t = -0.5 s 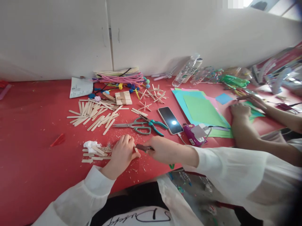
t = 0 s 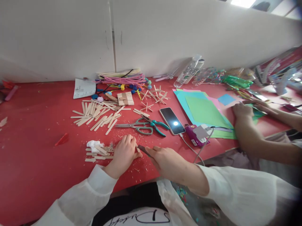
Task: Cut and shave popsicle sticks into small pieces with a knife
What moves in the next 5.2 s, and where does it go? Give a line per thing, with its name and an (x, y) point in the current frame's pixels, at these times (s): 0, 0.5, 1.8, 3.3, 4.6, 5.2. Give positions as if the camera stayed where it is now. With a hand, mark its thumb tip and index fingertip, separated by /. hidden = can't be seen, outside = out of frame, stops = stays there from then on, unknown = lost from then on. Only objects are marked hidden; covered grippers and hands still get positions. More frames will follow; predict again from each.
green and black utility knife: (150, 154) (151, 152) hidden (152, 156) (155, 161) (151, 156)

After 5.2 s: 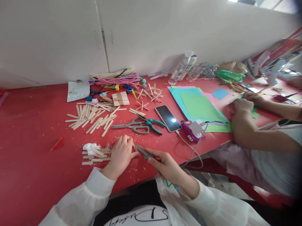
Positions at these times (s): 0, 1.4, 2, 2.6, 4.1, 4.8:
green and black utility knife: (148, 155) (134, 117) (133, 120) (132, 121) (132, 121) (138, 119)
notched wooden popsicle stick: (134, 148) (124, 124) stops
left hand: (135, 153)/(132, 144) (121, 121)/(122, 124) (122, 123)/(123, 126) (123, 124)/(122, 129) stops
right hand: (149, 157)/(143, 149) (129, 121)/(127, 117) (126, 121)/(127, 123) (125, 122)/(129, 125) (127, 123)/(130, 125) (128, 118)/(128, 120)

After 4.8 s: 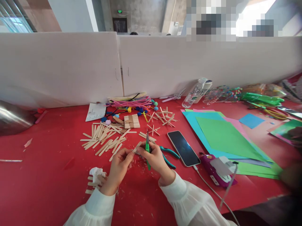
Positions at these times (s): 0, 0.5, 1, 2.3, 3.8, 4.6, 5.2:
green and black utility knife: (148, 148) (141, 149) (147, 167) (150, 193) (143, 184) (153, 191) (151, 186)
notched wooden popsicle stick: (134, 151) (124, 142) (137, 155) (137, 184) (139, 185) (138, 182) (136, 179)
left hand: (134, 151)/(131, 158) (126, 146)/(125, 148) (140, 160)/(138, 165) (144, 191)/(135, 167) (140, 184)/(136, 168) (141, 192)/(140, 167) (136, 185)/(141, 169)
right hand: (137, 146)/(138, 147) (138, 153)/(138, 149) (139, 173)/(142, 170) (161, 208)/(148, 188) (149, 201)/(145, 198) (167, 207)/(151, 184) (162, 198)/(149, 182)

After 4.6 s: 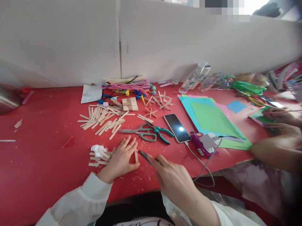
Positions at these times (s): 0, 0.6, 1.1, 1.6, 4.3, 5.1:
left hand: (139, 163)/(138, 144) (135, 158)/(139, 146) (135, 156)/(139, 145) (136, 156)/(139, 144) (140, 160)/(139, 145) (139, 159)/(139, 144)
right hand: (162, 171)/(149, 156) (158, 165)/(147, 154) (160, 168)/(146, 155) (160, 168)/(147, 155) (159, 168)/(147, 156) (157, 160)/(148, 155)

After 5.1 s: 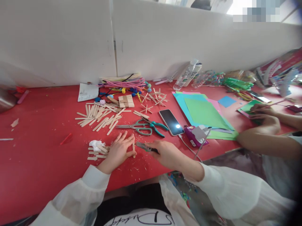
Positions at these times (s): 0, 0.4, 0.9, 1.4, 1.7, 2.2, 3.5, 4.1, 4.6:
green and black utility knife: (148, 148) (147, 150) (147, 149) (138, 144) (144, 147) (148, 150) (145, 148) stops
right hand: (152, 151)/(144, 148) (153, 154)/(145, 148) (154, 154)/(145, 148) (143, 155)/(141, 157) (150, 151)/(143, 151) (152, 154)/(145, 151) stops

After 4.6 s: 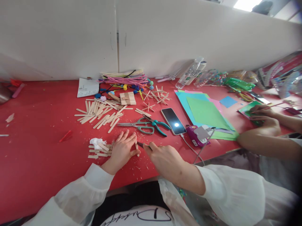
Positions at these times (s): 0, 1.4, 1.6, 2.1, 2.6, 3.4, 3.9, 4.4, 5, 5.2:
green and black utility knife: (148, 148) hidden (151, 148) (150, 147) (157, 145) (147, 117) (129, 133) (134, 139) stops
notched wooden popsicle stick: (137, 148) (137, 148) (137, 148) (137, 148) (136, 147) (127, 120) (121, 111) (122, 108) (123, 104) (120, 112)
left hand: (140, 149)/(138, 138) (140, 150)/(138, 138) (139, 150)/(138, 138) (140, 150)/(138, 139) (136, 150)/(138, 138) (126, 125)/(125, 125) (121, 115)/(120, 119) unknown

